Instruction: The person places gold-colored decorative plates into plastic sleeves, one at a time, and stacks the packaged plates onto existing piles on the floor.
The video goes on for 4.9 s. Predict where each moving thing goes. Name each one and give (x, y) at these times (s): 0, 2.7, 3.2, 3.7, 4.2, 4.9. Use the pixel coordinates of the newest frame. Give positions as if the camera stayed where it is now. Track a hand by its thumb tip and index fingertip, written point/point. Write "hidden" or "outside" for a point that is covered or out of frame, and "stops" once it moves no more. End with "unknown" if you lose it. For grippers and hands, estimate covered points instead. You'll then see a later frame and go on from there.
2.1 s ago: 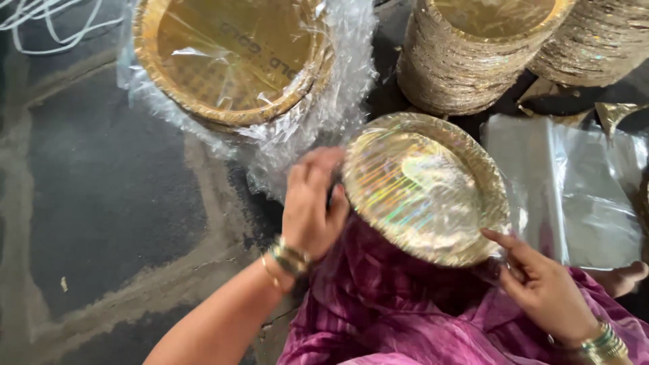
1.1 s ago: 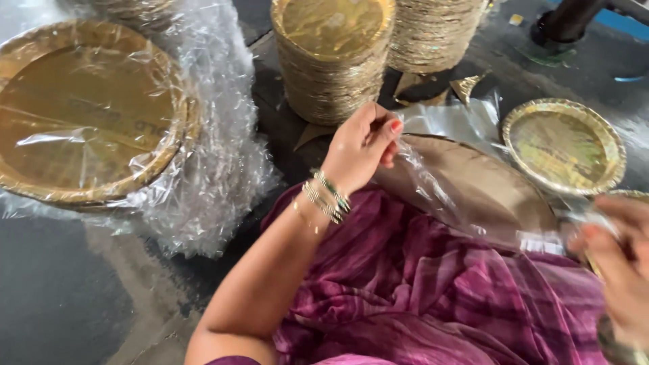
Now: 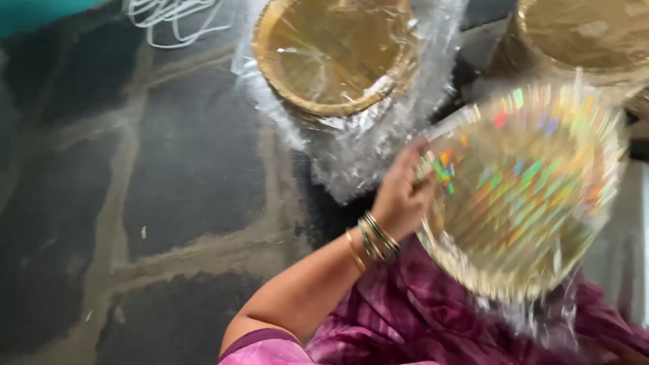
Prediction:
holographic gold plate in plastic sleeve: (522, 193) (367, 33) (381, 62) (358, 96) stops
left hand: (429, 173)/(423, 140) (396, 25)/outside (401, 77)/(372, 41) (647, 314)/outside (596, 364)/(610, 359) (619, 355)/(577, 329)

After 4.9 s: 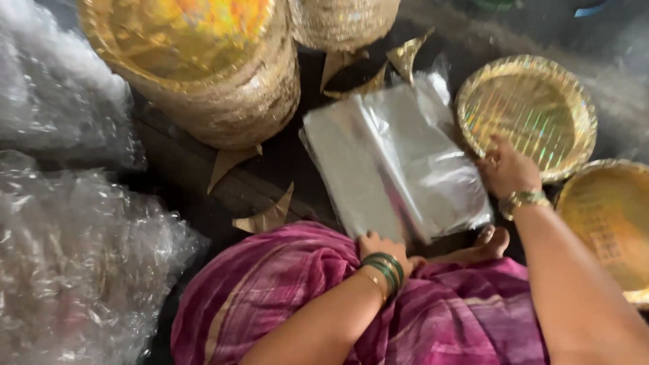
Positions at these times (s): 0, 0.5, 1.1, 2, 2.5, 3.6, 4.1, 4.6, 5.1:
holographic gold plate: (525, 117) (534, 127) (397, 231) hidden hidden hidden hidden hidden hidden
gold plate with printed lettering: (608, 228) (608, 228) (608, 228) (440, 225) (388, 216) (252, 334) stops
clear plastic sleeve: (396, 162) (396, 162) (396, 162) (396, 162) (396, 162) (396, 162) (396, 162) (402, 170) (399, 175)
left hand: (423, 259)/(394, 254) (389, 249)/(386, 246) (333, 212)/(337, 184) (367, 191)/(367, 180) (323, 216)/(316, 189) (363, 155)/(365, 150) (372, 176)/(377, 145) (398, 200)/(418, 189) (390, 170)/(392, 170)
right hand: (481, 162)/(493, 137) (541, 134)/(533, 121) (570, 162)/(569, 151) (566, 190)/(567, 168) (482, 208)/(474, 198) (393, 223)/(406, 207) (439, 162)/(433, 160) (449, 185)/(444, 189) (433, 192)/(431, 188)

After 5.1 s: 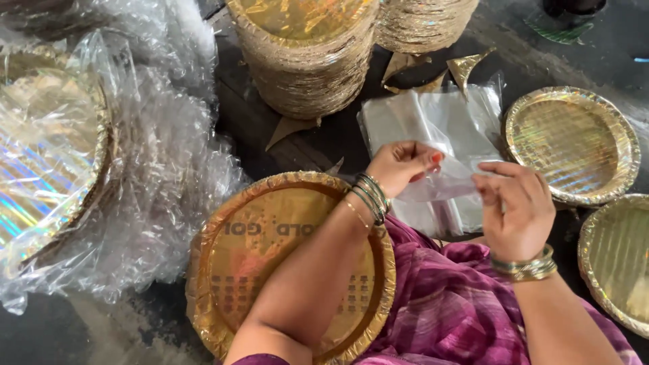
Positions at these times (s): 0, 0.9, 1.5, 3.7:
clear plastic sleeve: (446, 167) (439, 166) (448, 177) (529, 162)
left hand: (439, 160)/(440, 162) (458, 175)/(465, 158) (471, 190)/(446, 184) (322, 103)/(381, 90)
right hand: (481, 182)/(480, 179) (478, 189)/(490, 174) (495, 177)/(510, 169) (600, 202)/(598, 178)

